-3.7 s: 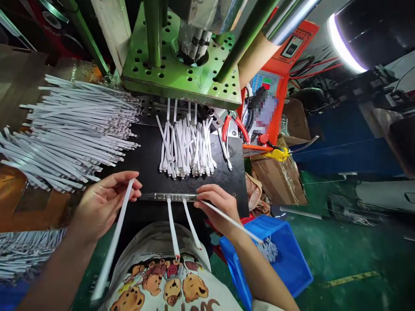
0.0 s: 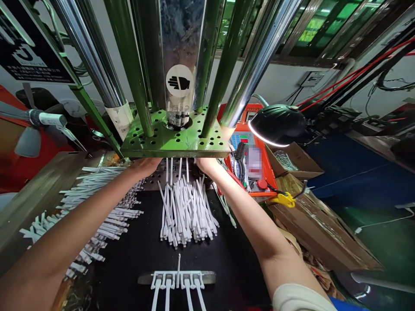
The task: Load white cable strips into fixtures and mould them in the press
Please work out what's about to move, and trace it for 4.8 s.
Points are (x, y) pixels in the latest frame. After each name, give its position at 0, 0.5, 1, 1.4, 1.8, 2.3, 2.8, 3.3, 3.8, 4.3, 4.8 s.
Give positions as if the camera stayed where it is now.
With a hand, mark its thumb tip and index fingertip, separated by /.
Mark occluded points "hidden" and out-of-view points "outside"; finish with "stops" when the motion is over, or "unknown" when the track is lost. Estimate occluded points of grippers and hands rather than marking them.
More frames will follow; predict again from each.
metal fixture bar: (176, 278) (176, 278) (176, 278) (176, 278) (176, 278) (175, 276) (184, 270) (182, 268) (189, 278) (174, 276) (174, 276)
white plastic moulding runner: (178, 273) (178, 273) (178, 273) (178, 273) (178, 273) (178, 271) (173, 234) (275, 256) hidden hidden hidden
set of four white cable strips: (178, 297) (178, 297) (178, 297) (178, 297) (178, 297) outside outside (183, 309) (183, 260) hidden hidden
right hand: (190, 148)/(189, 145) (188, 159)/(182, 154) (241, 291)/(229, 266) (251, 281)/(228, 259) (252, 283)/(227, 258) (204, 288)/(196, 273) (197, 211)/(182, 210) (296, 255)/(291, 250) (201, 249)/(198, 255) (175, 203)/(177, 201) (170, 228)/(166, 233)

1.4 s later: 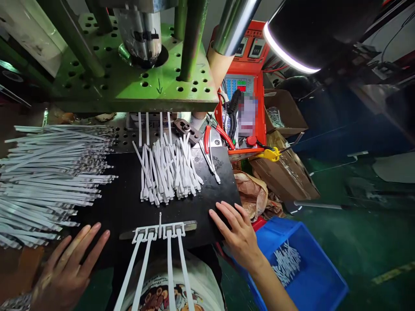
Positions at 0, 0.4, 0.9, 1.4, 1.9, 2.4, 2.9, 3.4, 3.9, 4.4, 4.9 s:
metal fixture bar: (159, 231) (159, 231) (157, 231) (168, 223) (165, 223) (169, 234) (154, 234) (154, 234) (159, 230) (155, 230) (155, 229)
white plastic moulding runner: (160, 225) (160, 225) (161, 227) (153, 197) (251, 201) hidden hidden hidden hidden hidden hidden
set of four white cable strips: (157, 271) (157, 271) (155, 280) (158, 263) (158, 267) (152, 231) hidden hidden hidden hidden hidden
white cable strip: hidden hidden hidden hidden hidden hidden hidden hidden (130, 275) (127, 274) (138, 269)
white cable strip: hidden hidden hidden hidden hidden hidden hidden hidden (177, 254) (151, 290) (156, 275)
left hand: (88, 262)/(107, 235) (88, 264)/(107, 236) (124, 238)/(134, 225) (128, 231)/(135, 237) (133, 238)/(143, 223) (150, 230)/(153, 233) (86, 197)/(93, 201) outside/(7, 216) (147, 235)/(153, 231) (144, 237)/(151, 232) (108, 197)/(113, 195)
right hand: (228, 224)/(209, 211) (229, 225)/(209, 210) (184, 238)/(177, 228) (178, 173)/(160, 173) (270, 200)/(266, 196) (181, 210)/(178, 215) (153, 166)/(156, 164) (148, 192)/(144, 197) (169, 234)/(163, 235) (167, 237)/(161, 238) (128, 190)/(131, 194)

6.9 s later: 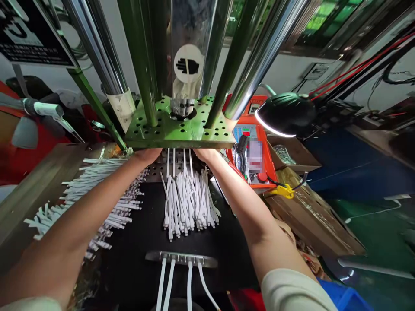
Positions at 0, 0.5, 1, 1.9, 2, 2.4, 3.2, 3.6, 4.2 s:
metal fixture bar: hidden (180, 154) (257, 272) (177, 259) stops
white plastic moulding runner: hidden (182, 153) (267, 272) (179, 254) stops
white cable strip: hidden (172, 172) outside (168, 280) stops
white cable strip: hidden (188, 174) outside (192, 282) stops
white cable strip: hidden (164, 175) outside (157, 281) stops
white cable strip: hidden (197, 175) outside (201, 279) stops
white cable strip: (170, 285) (170, 285) (170, 304) hidden hidden hidden hidden hidden hidden
white cable strip: (189, 287) (189, 287) (192, 299) hidden hidden hidden hidden hidden hidden
white cable strip: (206, 289) (206, 289) (215, 288) hidden hidden hidden hidden hidden hidden
white cable strip: (161, 285) (161, 285) outside hidden hidden hidden hidden hidden hidden
right hand: (192, 140)/(189, 137) (209, 161)/(201, 159) (295, 292)/(280, 267) (197, 147)/(191, 145) unknown

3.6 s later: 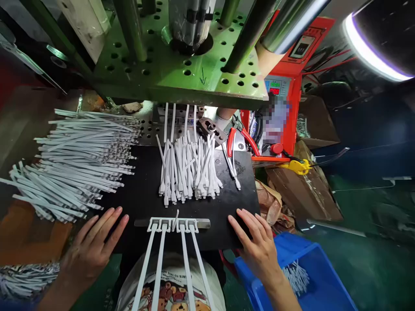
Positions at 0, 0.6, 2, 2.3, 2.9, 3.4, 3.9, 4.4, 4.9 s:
white plastic moulding runner: (174, 219) (174, 219) (269, 209) hidden hidden hidden hidden hidden hidden
white cable strip: (187, 269) (187, 269) (186, 288) (178, 304) hidden hidden hidden hidden hidden
white cable strip: (145, 268) (145, 268) (142, 266) (161, 276) hidden hidden hidden hidden hidden
white cable strip: (204, 269) (204, 269) (200, 272) (185, 274) hidden hidden hidden hidden hidden
white cable strip: hidden hidden hidden hidden hidden hidden (142, 263) (164, 270) (168, 264)
white cable strip: hidden hidden hidden hidden hidden hidden (202, 254) (188, 275) (185, 268)
left hand: (103, 236)/(128, 219) (105, 237)/(128, 219) (147, 246)/(160, 234) (158, 248)/(173, 245) (126, 177)/(131, 184) (15, 204)/(19, 199) (164, 235)/(168, 233) (163, 235)/(165, 229) (91, 179)/(99, 179)
right hand: (241, 231)/(228, 216) (240, 232)/(229, 217) (286, 217)/(283, 207) (193, 260)/(179, 256) (190, 162)/(194, 156) (154, 182)/(150, 185) (184, 235)/(178, 235) (191, 228)/(171, 233) (123, 182)/(117, 178)

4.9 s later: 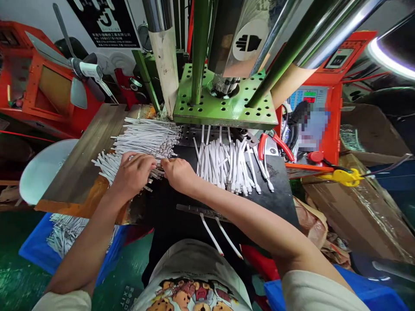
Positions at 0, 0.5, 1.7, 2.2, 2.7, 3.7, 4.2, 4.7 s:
metal fixture bar: (202, 212) (204, 213) (208, 214) (208, 214) (215, 213) hidden hidden hidden
metal fixture bar: hidden hidden hidden (217, 114) (307, 226) (213, 213) stops
white plastic moulding runner: hidden hidden hidden hidden (308, 226) (215, 210) stops
white cable strip: hidden hidden hidden (212, 135) hidden (217, 235) stops
white cable strip: hidden hidden hidden (226, 135) hidden (240, 239) stops
white cable strip: hidden hidden hidden (236, 140) hidden (255, 238) stops
white cable strip: hidden hidden hidden (203, 135) hidden (205, 233) stops
white cable strip: (211, 235) (211, 235) (211, 235) (211, 235) (205, 229) hidden hidden hidden
white cable strip: (229, 239) (229, 239) (229, 239) (229, 239) (222, 233) hidden hidden hidden
white cable strip: hidden (139, 229) (199, 238) (199, 238) (191, 228) hidden hidden hidden
white cable strip: hidden (261, 222) (248, 234) (248, 234) (240, 229) hidden hidden hidden
left hand: (153, 164)/(157, 166) (174, 191)/(176, 187) (205, 110)/(208, 110) (197, 122)/(200, 114) (184, 212)/(192, 207) unknown
right hand: (169, 172)/(164, 168) (232, 223)/(228, 222) unknown

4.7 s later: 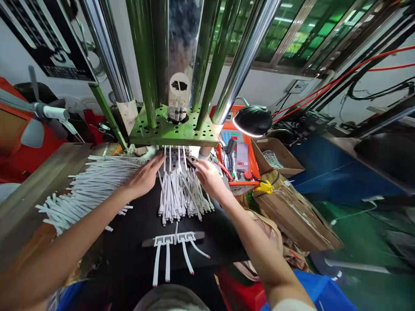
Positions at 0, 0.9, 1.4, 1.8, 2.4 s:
white plastic moulding runner: (176, 235) (176, 235) (176, 235) (176, 235) (228, 209)
left hand: (155, 174)/(165, 162) (113, 272)/(131, 249) (115, 265)/(134, 245) (150, 242)/(154, 240) (153, 245)/(155, 241)
right hand: (199, 174)/(192, 169) (237, 255)/(220, 230) (227, 253)/(218, 233) (194, 237)/(189, 239) (241, 197)/(237, 193)

